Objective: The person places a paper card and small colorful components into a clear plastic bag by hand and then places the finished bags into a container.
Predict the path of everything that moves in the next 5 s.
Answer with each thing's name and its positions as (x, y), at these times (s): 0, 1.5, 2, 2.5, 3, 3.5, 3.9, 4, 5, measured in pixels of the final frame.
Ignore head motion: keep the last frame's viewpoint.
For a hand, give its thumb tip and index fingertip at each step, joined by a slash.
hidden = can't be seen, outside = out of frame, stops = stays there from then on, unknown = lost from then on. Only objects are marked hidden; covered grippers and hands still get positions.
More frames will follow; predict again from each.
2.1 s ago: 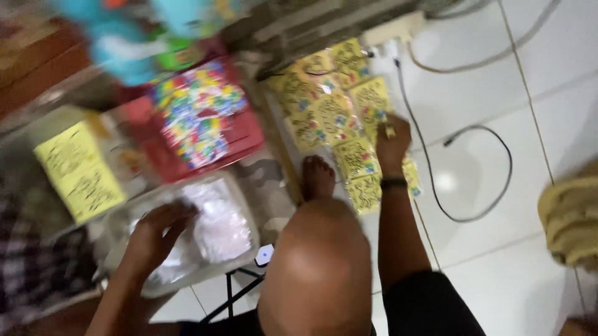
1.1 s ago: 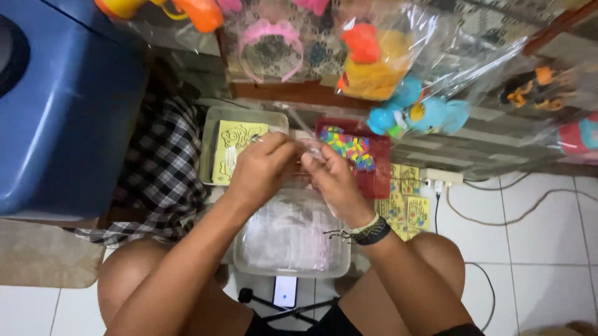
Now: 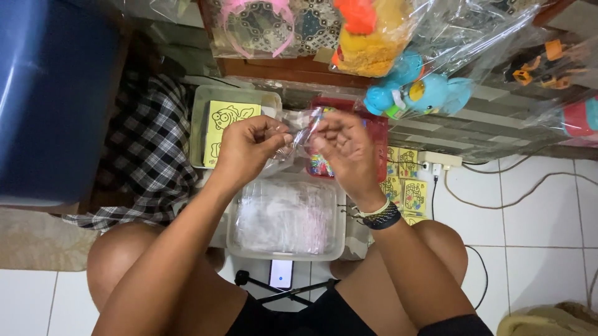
clear plastic bag: (297, 138) (262, 133) (225, 77) (216, 73) (220, 75) (219, 65) (220, 71) (223, 72) (302, 157)
yellow card with fish drawing: (232, 115) (232, 115) (232, 115) hidden hidden hidden hidden (254, 138) (355, 94)
left hand: (285, 140)/(288, 133) (262, 125)/(267, 116) (218, 85)/(217, 71) (210, 83)/(213, 68) (214, 82)/(219, 66) (215, 77)/(217, 63) (217, 77)/(218, 61) (219, 79)/(219, 63) (292, 159)/(303, 145)
right hand: (315, 140)/(326, 114) (325, 132)/(326, 128) (257, 152)/(252, 146) (258, 136)/(258, 126) (263, 140)/(262, 132) (259, 131)/(256, 125) (261, 119)/(255, 112) (274, 140)/(271, 126) (391, 91)/(394, 96)

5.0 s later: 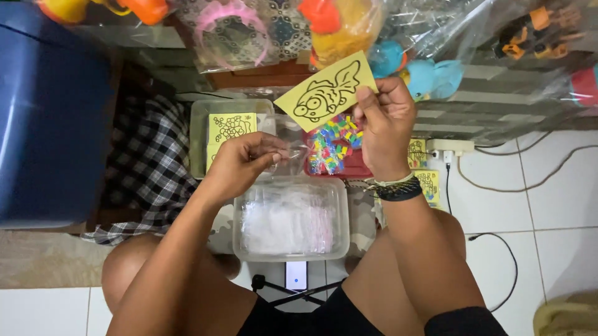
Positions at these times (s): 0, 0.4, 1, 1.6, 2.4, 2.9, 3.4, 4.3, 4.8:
clear plastic bag: (288, 157) (285, 156) (282, 138) (274, 155) (274, 148) (275, 153) (290, 131) (228, 93) (230, 95)
yellow card with fish drawing: (327, 91) (308, 105) (267, 136) (262, 158) (260, 153) (265, 155) (278, 140) (202, 114) (209, 110)
left hand: (278, 160)/(287, 145) (278, 155)/(287, 138) (277, 148)/(279, 144) (273, 146)/(279, 132) (271, 144)/(275, 128) (272, 147)/(279, 133) (272, 153)/(276, 146) (219, 122)/(217, 106) (221, 123)/(222, 109)
right hand: (362, 85)/(365, 89) (343, 94)/(348, 94) (303, 115)/(301, 106) (287, 145)/(286, 131) (313, 106)/(325, 80) (294, 148)/(293, 132) (308, 122)/(308, 115) (324, 170)/(325, 155) (337, 152)/(334, 149)

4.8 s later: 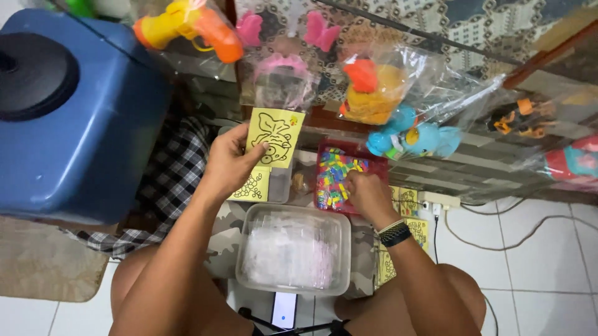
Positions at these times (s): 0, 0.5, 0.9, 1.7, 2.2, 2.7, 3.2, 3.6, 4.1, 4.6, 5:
clear plastic bag: (278, 126) (289, 137) (292, 145) (314, 164) (310, 160) (323, 164) (317, 169) (293, 130) (280, 125) stops
yellow card with fish drawing: (275, 137) (285, 147) (289, 151) (309, 167) (303, 164) (311, 170) (314, 173) (292, 136) (280, 135) stops
small multicolored packet strip: hidden (351, 172) (349, 177) (346, 175) (346, 157) (347, 157) (323, 175) (299, 150) (287, 149) stops
left hand: (266, 148)/(268, 137) (277, 156)/(277, 144) (277, 158)/(280, 149) (293, 172)/(299, 162) (286, 170)/(295, 162) (291, 174)/(301, 166) (300, 179)/(307, 169) (289, 145)/(288, 138) (274, 142)/(274, 133) (268, 143)/(271, 134) (269, 145)/(271, 135)
right hand: (351, 188)/(348, 185) (353, 182)/(348, 179) (357, 176)/(354, 176) (356, 171)/(353, 169) (360, 159)/(357, 156) (355, 152)/(354, 151) (359, 151)/(354, 140) (323, 172)/(322, 163) (298, 200)/(295, 183) (292, 207)/(291, 197) (301, 190)/(299, 187)

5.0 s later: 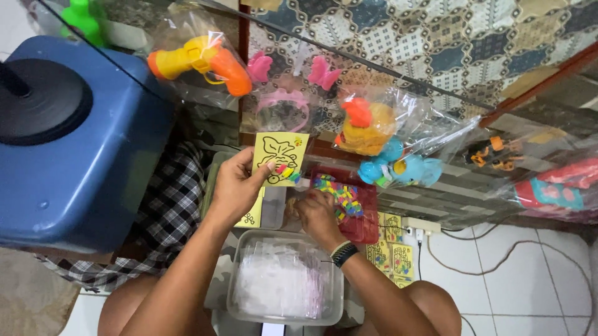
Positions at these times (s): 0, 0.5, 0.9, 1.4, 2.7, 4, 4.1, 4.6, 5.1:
clear plastic bag: (281, 151) (290, 152) (290, 153) (285, 162) (327, 186) (318, 185) (315, 193) (316, 196) (315, 189)
yellow card with fish drawing: (280, 159) (288, 160) (288, 161) (282, 168) (316, 191) (318, 186) (315, 195) (316, 200) (314, 194)
small multicolored packet strip: (287, 173) (291, 175) (291, 175) (280, 182) (299, 204) (310, 202) (306, 208) (306, 219) (304, 213)
thin wooden stick: hidden hidden hidden (324, 200) (345, 178) hidden hidden hidden hidden
left hand: (272, 168)/(274, 158) (278, 169)/(279, 162) (278, 170)/(280, 161) (272, 175)/(270, 173) (293, 198)/(301, 188) (314, 194)/(313, 177) (313, 190)/(311, 169) (304, 175)/(308, 166) (304, 182)/(313, 170)
right hand: (296, 209)/(294, 206) (296, 207)/(296, 207) (292, 207)/(292, 207) (332, 190)/(332, 190) (354, 171)/(351, 173) (337, 176)/(330, 175) (330, 181)/(326, 181) (336, 179)/(333, 189) (337, 174)/(342, 163)

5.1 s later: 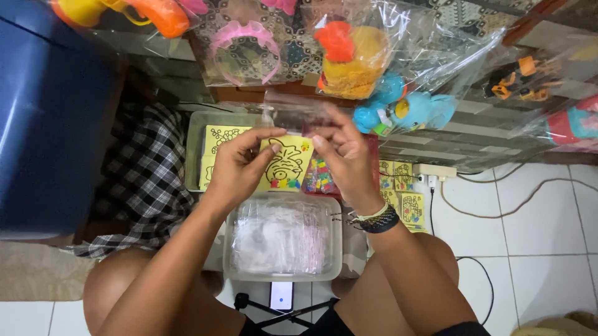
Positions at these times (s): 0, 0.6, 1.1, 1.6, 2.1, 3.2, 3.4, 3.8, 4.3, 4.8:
clear plastic bag: (287, 157) (286, 157) (297, 166) (339, 134) (466, 244) (393, 201) (409, 210) stops
yellow card with fish drawing: (285, 163) (286, 159) (297, 166) (339, 134) (466, 244) (393, 201) (409, 210) stops
small multicolored packet strip: (285, 183) (288, 173) (305, 184) (362, 159) (457, 258) hidden hidden (410, 223) stops
clear plastic bag: hidden hidden hidden hidden hidden hidden hidden (276, 225) (282, 213) (263, 170)
left hand: (280, 149)/(288, 134) (275, 150)/(278, 136) (276, 157)/(276, 149) (267, 159)/(265, 158) (224, 231)/(238, 200) (245, 237)/(249, 220) (264, 232)/(265, 222) (266, 234)/(275, 220) (275, 217)/(279, 217) (251, 159)/(257, 154)
right hand: (316, 137)/(322, 122) (311, 147)/(308, 134) (316, 138)/(318, 138) (354, 127)/(361, 127) (468, 251)/(469, 253) (398, 205)/(415, 200) (403, 227)/(411, 224) (445, 242)/(441, 244) (312, 182)/(305, 147) (271, 168)/(270, 170)

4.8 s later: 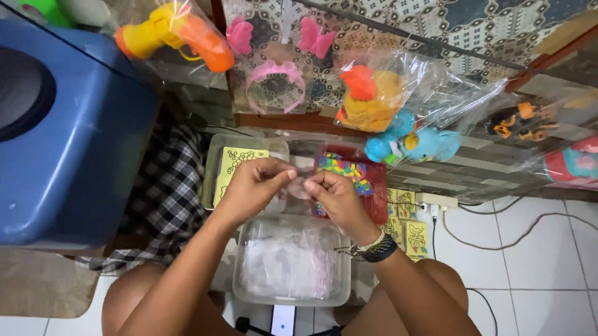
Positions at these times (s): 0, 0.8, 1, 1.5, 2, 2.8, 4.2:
clear plastic bag: (299, 185) (308, 182) (309, 189) (246, 123) (237, 129) (253, 130) (281, 172)
yellow card with flower drawing: (224, 191) (224, 191) (224, 191) (224, 191) (224, 191) (243, 198) (351, 157)
left hand: (291, 175)/(295, 171) (304, 185)/(302, 177) (306, 187)/(305, 177) (238, 132)/(238, 125) (232, 127)/(232, 115) (242, 130)/(243, 119) (271, 175)/(274, 165)
right hand: (306, 184)/(303, 186) (316, 188)/(320, 163) (322, 178)/(322, 169) (284, 192)/(279, 189) (268, 148)/(261, 145) (246, 206)/(256, 183) (374, 147)/(375, 152)

